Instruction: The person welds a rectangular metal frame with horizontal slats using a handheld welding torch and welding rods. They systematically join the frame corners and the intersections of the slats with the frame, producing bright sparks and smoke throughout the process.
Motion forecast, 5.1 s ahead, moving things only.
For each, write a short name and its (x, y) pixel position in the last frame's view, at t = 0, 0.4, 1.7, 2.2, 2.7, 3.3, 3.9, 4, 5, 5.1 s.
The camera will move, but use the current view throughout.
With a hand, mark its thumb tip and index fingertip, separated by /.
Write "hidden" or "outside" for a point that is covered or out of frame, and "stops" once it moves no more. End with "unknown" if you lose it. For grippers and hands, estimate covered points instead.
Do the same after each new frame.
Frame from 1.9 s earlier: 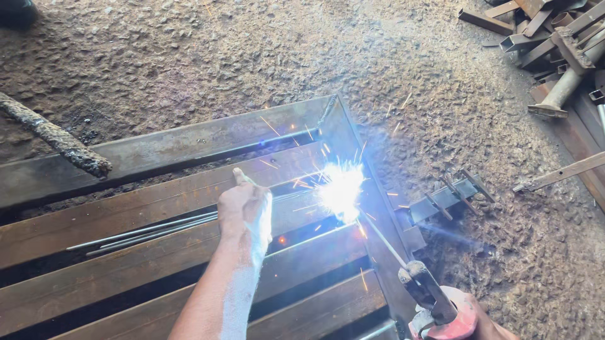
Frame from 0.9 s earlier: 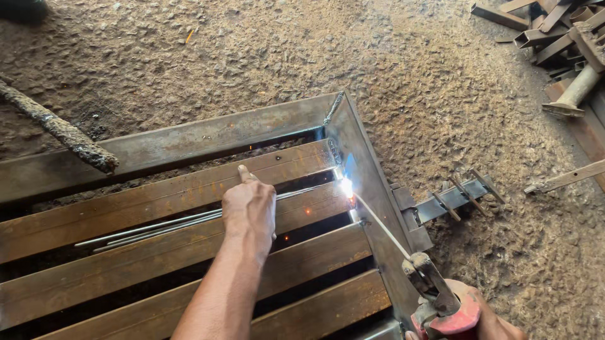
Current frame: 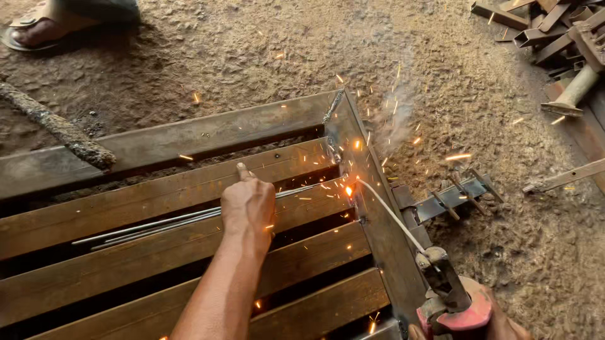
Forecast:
red welding electrode holder: (450, 295) (439, 292) (437, 287) (434, 281) (435, 282) (431, 280) (450, 291) (455, 294) outside outside
left hand: (259, 199)/(243, 167) (260, 197)/(246, 185) (257, 178)/(251, 189) (258, 202)/(248, 173) (264, 205)/(247, 184) (255, 203)/(248, 173) (257, 194)/(247, 178) (256, 195)/(245, 174) (254, 191)/(253, 171) (261, 195)/(255, 174)
right hand: (426, 318)/(452, 280) (418, 319)/(437, 285) (409, 315)/(436, 273) (409, 315)/(436, 270) (407, 314)/(434, 274) (403, 313)/(429, 269) (430, 314)/(441, 279) (435, 314)/(441, 283) outside/(434, 336) outside/(434, 339)

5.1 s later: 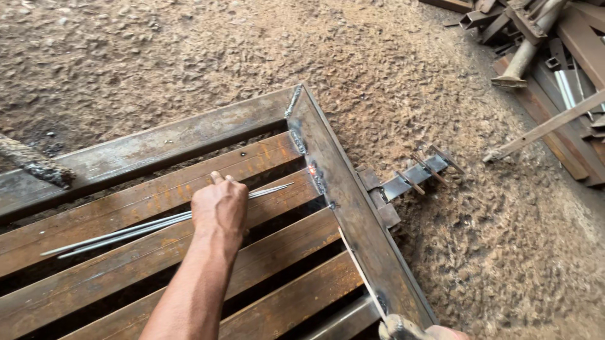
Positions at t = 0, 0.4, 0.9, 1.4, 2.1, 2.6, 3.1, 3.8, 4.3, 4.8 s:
red welding electrode holder: (406, 331) (411, 337) (412, 333) (416, 330) (413, 329) (414, 328) (410, 327) (417, 326) stops
bunch of welding rods: (170, 221) (218, 245) (225, 245) (226, 245) (226, 245) (227, 245) (227, 244) (230, 244) stops
left hand: (236, 197)/(228, 177) (269, 227)/(269, 201) (274, 223)/(268, 206) (273, 227)/(266, 196) (277, 241)/(270, 203) (273, 226)/(269, 200) (275, 240)/(270, 202) (275, 219)/(271, 206) (277, 232)/(273, 213) (276, 225)/(271, 203)
right hand: (429, 326)/(423, 316) (430, 333)/(423, 324) (435, 333)/(427, 325) (445, 331)/(436, 323) (448, 329)/(438, 320) (450, 327)/(435, 319) (435, 335)/(425, 311) (428, 333)/(428, 312) (421, 336)/(426, 313) (420, 331)/(432, 305)

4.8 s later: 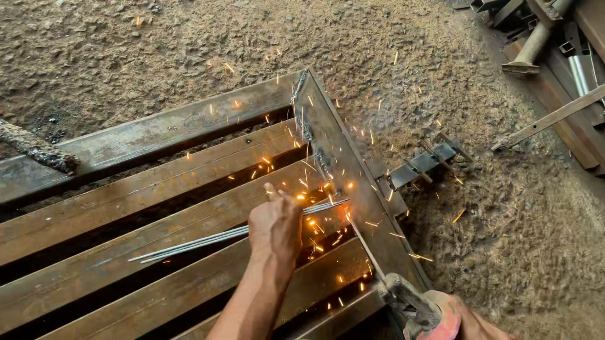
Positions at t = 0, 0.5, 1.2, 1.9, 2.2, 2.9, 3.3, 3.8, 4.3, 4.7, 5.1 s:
red welding electrode holder: (420, 310) (417, 306) (417, 306) (415, 303) (413, 302) (414, 297) (415, 296) (415, 293) (414, 291) (414, 288) (421, 286)
bunch of welding rods: (238, 231) (238, 232) (238, 234) (236, 233) (237, 234) (237, 233) (244, 227) (249, 225) stops
left hand: (280, 214)/(275, 192) (281, 223)/(273, 196) (280, 210)/(277, 186) (283, 215)/(277, 199) (281, 210)/(277, 191) (283, 210)/(274, 195) (295, 215)/(282, 215) (291, 208)/(287, 214) (306, 220)/(285, 180) (291, 197)/(287, 186) (302, 213)/(292, 202)
right hand: (424, 317)/(436, 293) (422, 321)/(430, 296) (422, 324)/(435, 289) (415, 329)/(433, 288) (419, 331)/(437, 284) (412, 325)/(427, 281) (426, 315)/(440, 271) (420, 316)/(427, 277) (411, 314)/(423, 271) stops

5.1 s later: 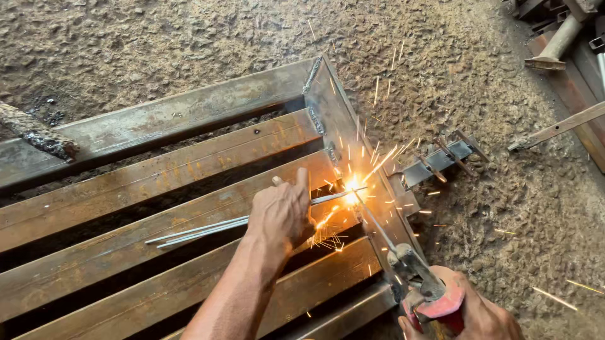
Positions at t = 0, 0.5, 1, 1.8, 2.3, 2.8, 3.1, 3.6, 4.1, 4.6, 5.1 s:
red welding electrode holder: (428, 287) (420, 282) (419, 283) outside outside outside outside outside outside stops
bunch of welding rods: (253, 217) (254, 218) (252, 220) (224, 260) (222, 269) stops
left hand: (308, 207)/(299, 196) (303, 210)/(294, 189) (299, 205)/(297, 178) (291, 291)/(277, 217) (285, 307)/(281, 222) (282, 309)/(277, 226) (284, 313)/(277, 225) (287, 316)/(281, 224) (282, 310)/(280, 224) (289, 317)/(279, 225) (291, 308)/(283, 221)
right hand: (411, 314)/(429, 270) (405, 317)/(421, 268) (412, 317)/(430, 266) outside/(470, 323) outside/(444, 335) outside/(442, 336) outside/(440, 339) outside stops

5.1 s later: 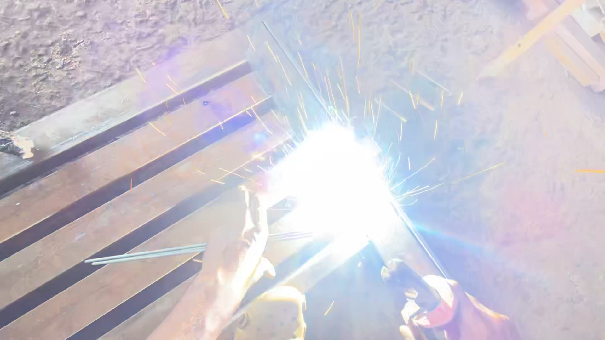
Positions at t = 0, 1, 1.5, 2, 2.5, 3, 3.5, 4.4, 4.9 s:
red welding electrode holder: (420, 297) (419, 291) (414, 288) (414, 286) (410, 282) (410, 282) (407, 277) (405, 279) (392, 275)
left hand: (279, 272)/(256, 191) (276, 278)/(253, 195) (270, 271)/(259, 194) (275, 281)/(259, 193) (272, 280)/(262, 193) (272, 278)/(258, 196) (272, 278)/(256, 196) (261, 262)/(256, 197) (267, 278)/(257, 194)
right hand: (411, 321)/(427, 282) (406, 316)/(423, 272) (406, 315)/(422, 269) (403, 319)/(418, 272) (401, 316)/(416, 266) (395, 316)/(414, 264) (396, 312)/(413, 260) (394, 304)/(407, 264) (384, 305)/(402, 259)

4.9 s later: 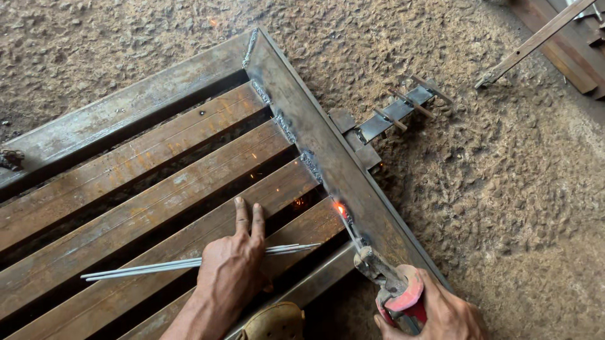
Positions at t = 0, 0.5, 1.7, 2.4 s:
left hand: (265, 290)/(255, 204) (271, 288)/(254, 205) (272, 293)/(251, 204) (253, 249)/(256, 197)

